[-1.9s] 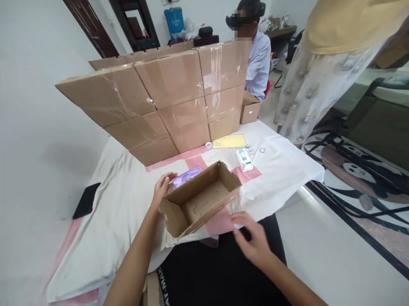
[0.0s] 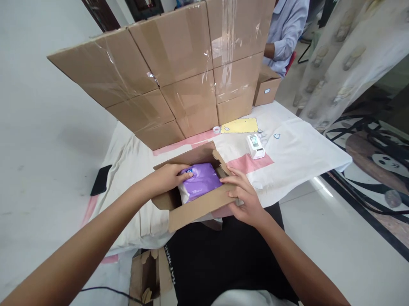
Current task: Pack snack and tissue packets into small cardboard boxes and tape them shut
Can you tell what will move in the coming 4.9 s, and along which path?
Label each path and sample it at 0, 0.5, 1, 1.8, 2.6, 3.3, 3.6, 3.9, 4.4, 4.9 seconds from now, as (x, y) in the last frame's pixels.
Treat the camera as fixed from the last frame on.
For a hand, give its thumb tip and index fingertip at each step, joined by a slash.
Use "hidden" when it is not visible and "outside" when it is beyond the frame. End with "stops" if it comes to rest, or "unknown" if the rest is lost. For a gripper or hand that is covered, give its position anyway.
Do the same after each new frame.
small brown cardboard box: (194, 192) (194, 193) (192, 191) (189, 198) (190, 180) (192, 175) stops
purple tissue packet: (199, 182) (197, 191) (196, 181) (199, 187) (199, 187) hidden hidden hidden hidden hidden
left hand: (195, 174)/(195, 172) (184, 201)/(210, 191) (187, 197)/(209, 191) (112, 236)/(135, 214) (156, 181)/(149, 172) (196, 189)/(192, 171) (200, 186)/(196, 167) stops
right hand: (230, 199)/(230, 201) (229, 197)/(230, 199) (229, 197)/(229, 197) (225, 194)/(226, 175) (216, 180)/(214, 149) (218, 168)/(212, 166) (248, 158)/(243, 156) (261, 145)/(260, 149) (254, 147)/(256, 146) (255, 142)/(258, 145)

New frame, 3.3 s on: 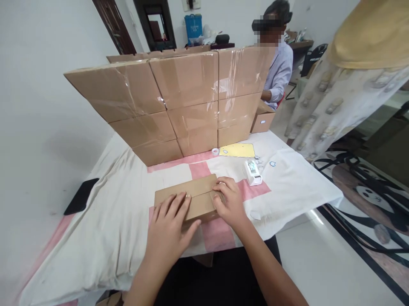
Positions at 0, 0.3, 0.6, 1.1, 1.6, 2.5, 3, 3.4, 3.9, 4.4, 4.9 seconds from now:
right hand: (218, 195)/(212, 193) (248, 186)/(243, 184) (259, 173)/(259, 176) (252, 174)/(254, 173) (253, 168)/(256, 171) (253, 171)/(256, 180) (252, 174)/(258, 182) (253, 175)/(258, 182) (254, 174)/(257, 180) (254, 177)/(257, 180) (254, 173)/(257, 179)

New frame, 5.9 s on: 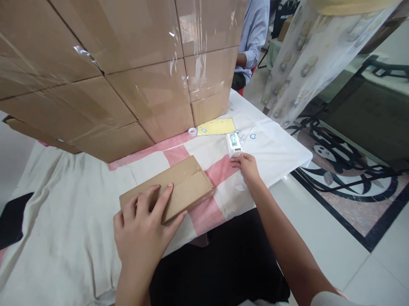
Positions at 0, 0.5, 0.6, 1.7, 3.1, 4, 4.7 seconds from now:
small brown cardboard box: (167, 191) (169, 194) (169, 197) (160, 214) (160, 195) stops
strip of clear tape: (234, 159) (231, 171) (224, 179) hidden (155, 187) stops
left hand: (179, 208)/(167, 186) (179, 208)/(169, 186) (179, 209)/(170, 186) (117, 283)/(121, 285) (147, 195)/(147, 192) (153, 200)/(149, 167) (144, 186)/(148, 169)
right hand: (235, 156)/(238, 159) (232, 175)/(232, 177) (225, 187)/(227, 189) (175, 187)/(161, 178) (169, 197)/(160, 182) unknown

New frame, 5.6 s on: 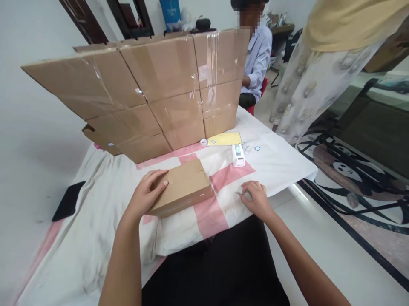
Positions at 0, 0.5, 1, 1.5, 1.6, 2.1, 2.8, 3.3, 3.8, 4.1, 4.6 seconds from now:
small blue-edged label sticker: (246, 196) (242, 179) (234, 175) (237, 172) (237, 176) stops
right hand: (243, 193)/(243, 193) (238, 177)/(239, 182) (232, 172)/(234, 179) (241, 169)/(236, 166) (247, 164)/(243, 164) (258, 149)/(258, 148) (258, 149)/(256, 148) (260, 149)/(256, 144) (260, 147)/(256, 146) stops

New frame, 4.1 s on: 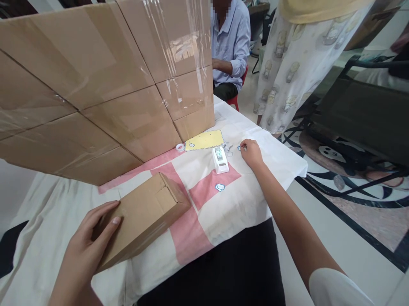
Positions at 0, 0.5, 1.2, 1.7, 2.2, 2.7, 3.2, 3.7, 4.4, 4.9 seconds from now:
small brown cardboard box: (142, 218) (142, 219) (142, 218) (146, 216) (145, 216) (145, 216) (144, 215) (143, 212) stops
small blue-edged label sticker: (241, 148) (241, 148) (242, 149) (243, 151) (242, 150) (246, 148) (212, 170) (180, 202) (178, 198) (178, 197)
left hand: (120, 217)/(119, 206) (118, 218)/(118, 207) (118, 217)/(117, 206) (119, 217)/(118, 207) (118, 217)/(117, 207) (120, 218)/(117, 207) (118, 213)/(119, 202) (116, 210)/(120, 200) stops
right hand: (243, 148)/(240, 147) (242, 149)/(238, 148) (243, 149)/(241, 150) (244, 150)/(242, 149) (245, 151)/(241, 151) (246, 148)/(244, 147) (211, 167)/(212, 165) (180, 201)/(180, 202) (178, 200)/(176, 198) (187, 210)/(176, 199)

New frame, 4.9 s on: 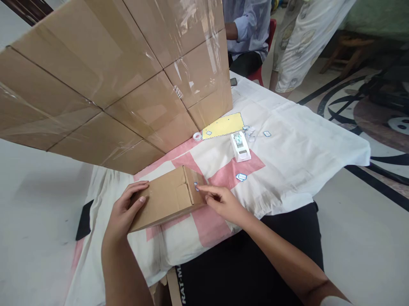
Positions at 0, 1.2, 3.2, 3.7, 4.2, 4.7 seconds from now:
small brown cardboard box: (167, 197) (168, 198) (246, 243) (195, 236) (185, 229) (184, 227)
strip of clear tape: hidden hidden (215, 226) (168, 226) (173, 216) (171, 214)
left hand: (145, 195)/(147, 188) (146, 195)/(148, 186) (169, 223)/(174, 206) (146, 246)/(136, 236) (162, 229)/(166, 222) (168, 237)/(171, 222)
right hand: (206, 199)/(195, 189) (207, 201)/(196, 185) outside/(321, 229) (236, 280)/(238, 217) (210, 262)/(210, 218) (210, 265)/(210, 220)

